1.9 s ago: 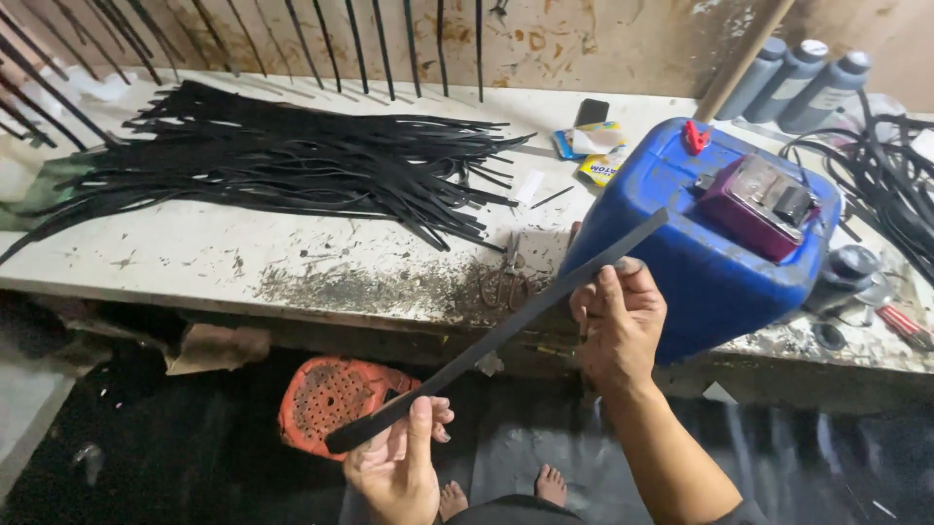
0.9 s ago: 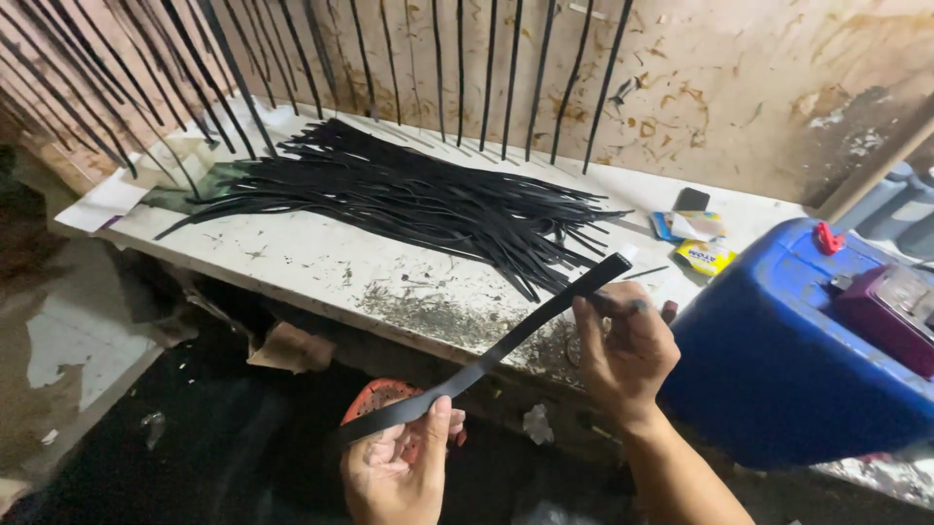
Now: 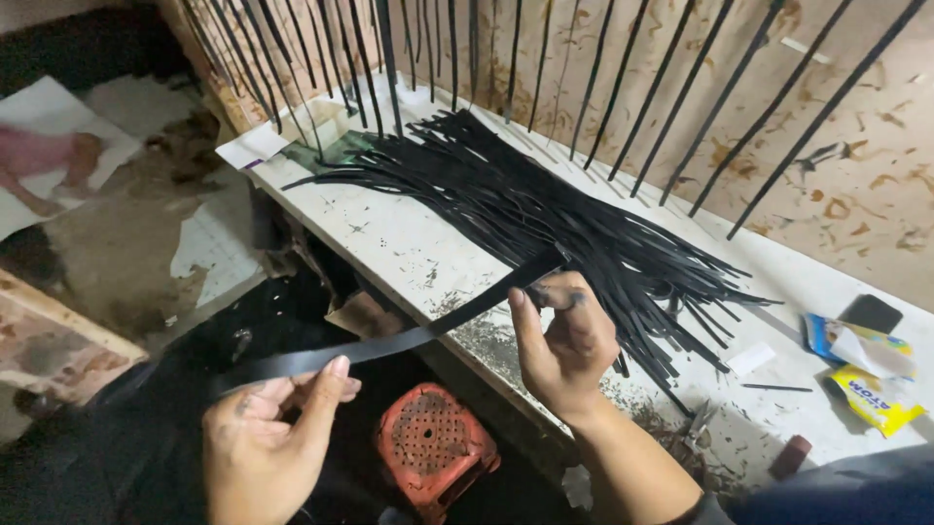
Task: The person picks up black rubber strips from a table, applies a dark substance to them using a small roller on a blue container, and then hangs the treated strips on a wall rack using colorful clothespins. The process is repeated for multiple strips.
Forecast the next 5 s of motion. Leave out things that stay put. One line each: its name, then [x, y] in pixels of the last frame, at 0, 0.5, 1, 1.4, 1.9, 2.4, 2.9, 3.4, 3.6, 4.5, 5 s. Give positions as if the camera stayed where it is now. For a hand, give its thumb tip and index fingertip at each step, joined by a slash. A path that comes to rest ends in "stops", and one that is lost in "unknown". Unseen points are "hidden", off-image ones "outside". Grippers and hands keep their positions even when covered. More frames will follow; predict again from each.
black rubber strip: [394, 343] [345, 295] [339, 236] [328, 142] outside outside outside outside outside outside outside
left hand: [338, 365]/[347, 380] [297, 307]/[307, 324] [306, 246]/[310, 262] [298, 154]/[307, 173] outside outside outside outside outside outside outside
right hand: [515, 292]/[531, 304] [484, 248]/[499, 262] [463, 196]/[472, 207] [448, 108]/[458, 121] outside outside outside outside outside outside outside

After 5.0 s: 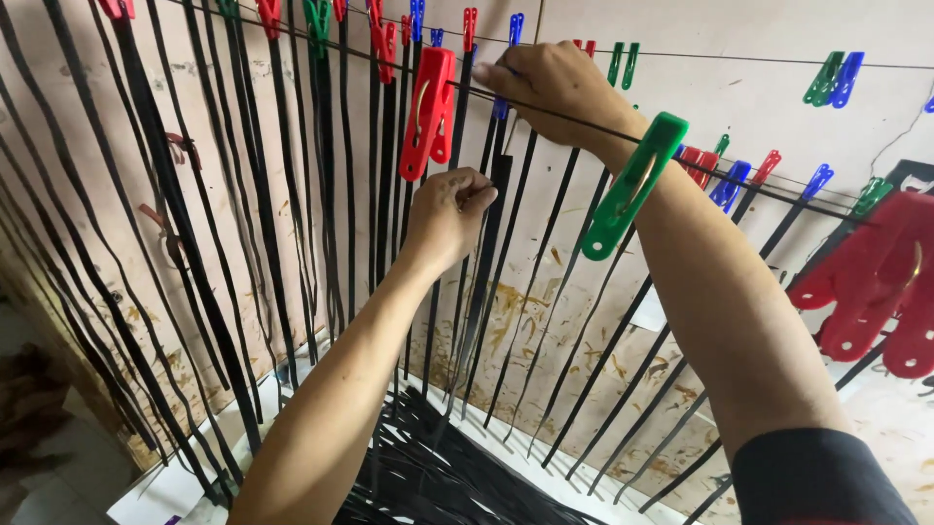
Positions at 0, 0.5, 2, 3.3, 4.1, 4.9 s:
black rubber strip: [474, 309] [470, 309] [469, 298] [428, 326] [449, 270] [449, 270]
blue clothespin: [502, 102] [504, 96] [507, 106] hidden [474, 78] hidden
left hand: [494, 192]/[494, 198] [493, 181]/[485, 197] [501, 152]/[500, 160] [441, 200]/[442, 205] [472, 304]/[467, 265] outside/[562, 507]
right hand: [476, 78]/[522, 97] [490, 62]/[523, 81] [490, 69]/[522, 81] [445, 56]/[474, 52] [489, 145]/[515, 109] [612, 461]/[624, 467]

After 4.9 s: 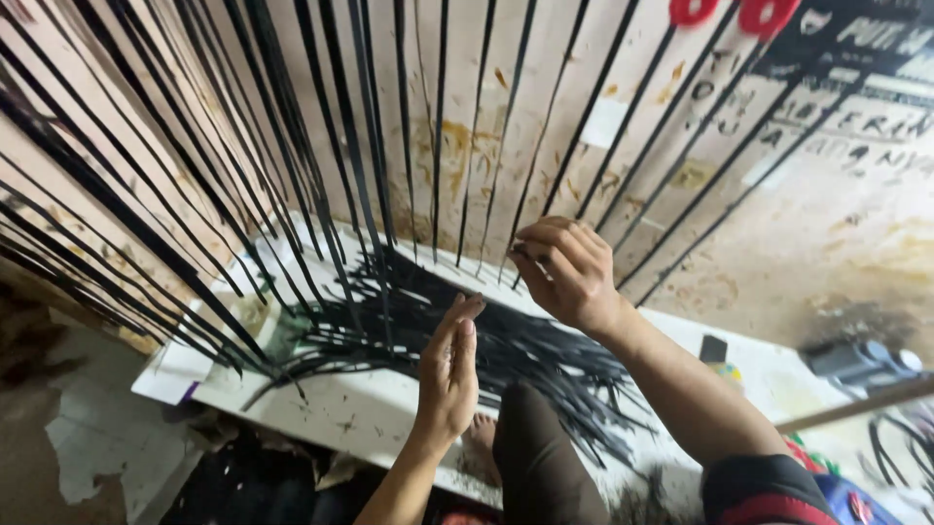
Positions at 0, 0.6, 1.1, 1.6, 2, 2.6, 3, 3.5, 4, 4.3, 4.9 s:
black rubber strip: hidden hidden hidden hidden hidden [481, 394] [520, 411] [617, 477] [646, 503] outside outside
left hand: [468, 327]/[485, 301] [496, 389]/[502, 388] [533, 439]/[534, 431] [619, 512]/[616, 507] outside outside [636, 497]/[632, 503] [701, 509]/[701, 502] outside [713, 492]/[708, 495] outside
right hand: [513, 251]/[525, 254] [522, 408]/[522, 403] [536, 486]/[532, 458] [565, 486]/[566, 486] [586, 477]/[587, 476] [587, 425]/[589, 421] [614, 446]/[617, 439] [699, 511]/[706, 508] outside outside outside

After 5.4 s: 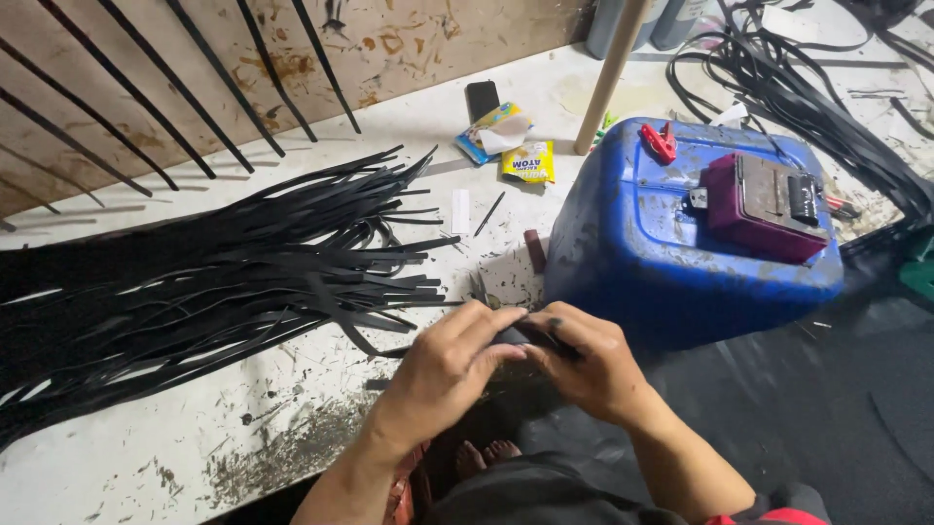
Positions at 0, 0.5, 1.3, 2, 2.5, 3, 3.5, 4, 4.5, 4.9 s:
black rubber strip: [514, 335] [497, 284] [624, 265] [667, 52] [716, 117] [745, 165] [732, 176] [733, 177] [646, 154] [640, 156]
left hand: [509, 352]/[515, 311] [445, 298]/[459, 269] [579, 258]/[605, 246] [838, 149]/[831, 128] [836, 127]/[826, 99] outside outside outside [739, 150]/[728, 147] [697, 182]/[690, 201]
right hand: [525, 348]/[530, 328] [569, 318]/[579, 308] [650, 279]/[642, 275] [856, 160]/[850, 160] [851, 167]/[850, 168] [835, 173]/[838, 162] [820, 174]/[826, 168] [831, 176]/[840, 172] [811, 179]/[820, 178] [807, 177]/[816, 183]

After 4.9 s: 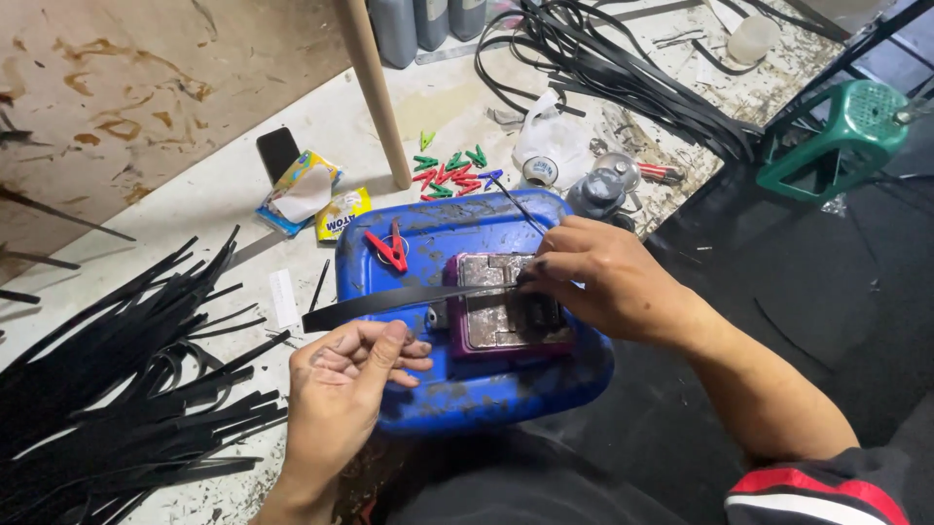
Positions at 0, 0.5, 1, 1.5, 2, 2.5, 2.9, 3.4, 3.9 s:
black rubber strip: [321, 318] [485, 288] [508, 284] [351, 325] [533, 283] [543, 285] [543, 288] [545, 293] [550, 295]
left hand: [402, 327]/[411, 341] [464, 277]/[463, 277] [490, 289]/[487, 288] [523, 287]/[519, 287] [512, 291]/[504, 295] [521, 291]/[515, 295] [524, 294]/[518, 299] [525, 298]/[519, 304] [525, 304]/[518, 302]
right hand: [526, 282]/[541, 282] [529, 275]/[544, 281] [552, 276]/[563, 280] [570, 275]/[577, 279] [579, 277]/[588, 282] [569, 280]/[573, 290] [565, 283]/[565, 294] [567, 288]/[572, 298] [583, 294]/[590, 293]

